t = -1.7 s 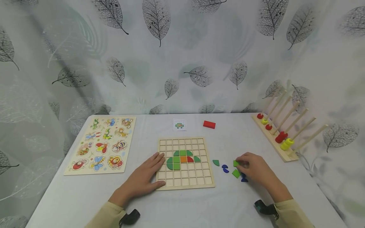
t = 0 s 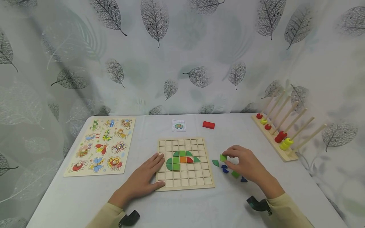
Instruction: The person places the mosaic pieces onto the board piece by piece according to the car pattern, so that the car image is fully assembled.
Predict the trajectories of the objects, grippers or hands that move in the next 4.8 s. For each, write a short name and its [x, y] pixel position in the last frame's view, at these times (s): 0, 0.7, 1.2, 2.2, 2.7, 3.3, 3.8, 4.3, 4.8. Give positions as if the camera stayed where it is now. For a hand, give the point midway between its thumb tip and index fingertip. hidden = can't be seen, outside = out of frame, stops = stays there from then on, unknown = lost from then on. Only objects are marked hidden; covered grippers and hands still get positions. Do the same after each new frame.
light green square tile: [223, 158] [215, 157] [207, 158] [196, 160] [191, 162] [187, 163] [185, 165] stops
right hand: [225, 160] [215, 160] [209, 161] [197, 163] [193, 164] [188, 165] [185, 167] stops

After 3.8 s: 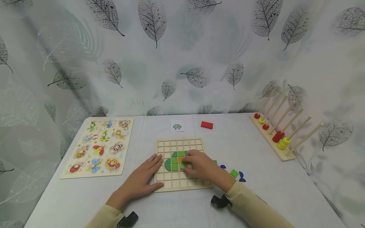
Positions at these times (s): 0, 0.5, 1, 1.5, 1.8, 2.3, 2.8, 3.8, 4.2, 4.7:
right hand: [184, 167] [183, 169] [183, 168] [188, 166] [197, 163] [210, 159] [221, 161] [235, 170] [236, 175] [234, 176]

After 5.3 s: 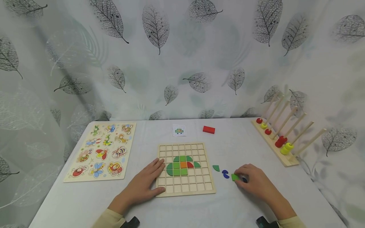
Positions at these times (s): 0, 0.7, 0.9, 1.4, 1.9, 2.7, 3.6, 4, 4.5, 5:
light green square tile: [235, 177] [231, 172] [228, 171] [221, 169] [214, 168] [202, 169] [193, 170] stops
right hand: [236, 179] [232, 174] [229, 173] [222, 171] [215, 171] [204, 172] [194, 172] [193, 173] [193, 173] [197, 167]

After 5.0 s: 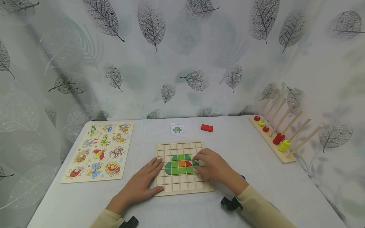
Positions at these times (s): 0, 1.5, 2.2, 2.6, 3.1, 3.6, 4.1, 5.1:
dark green quarter-circle tile: [215, 166] [215, 166] [214, 165] [214, 164] [214, 163] [210, 162] [205, 162] [197, 168]
right hand: [196, 166] [217, 167] [215, 166] [214, 167] [214, 166] [211, 165] [205, 166] [198, 171]

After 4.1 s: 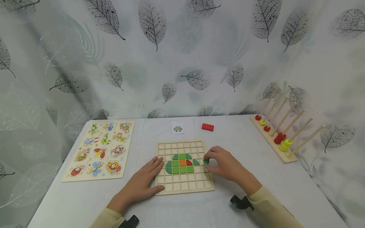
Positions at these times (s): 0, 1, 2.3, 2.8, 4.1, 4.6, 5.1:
dark green quarter-circle tile: [206, 161] [198, 168] stops
right hand: [206, 165] [199, 171] [202, 166] [213, 160] [225, 169] [225, 170] [224, 167]

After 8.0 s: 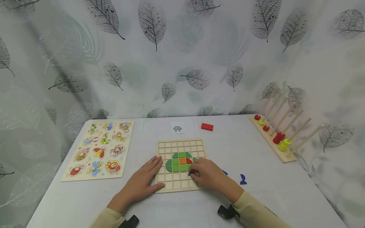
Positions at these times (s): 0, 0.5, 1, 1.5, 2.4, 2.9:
right hand: [191, 175] [191, 175] [192, 172] [203, 165] [225, 166] [225, 172]

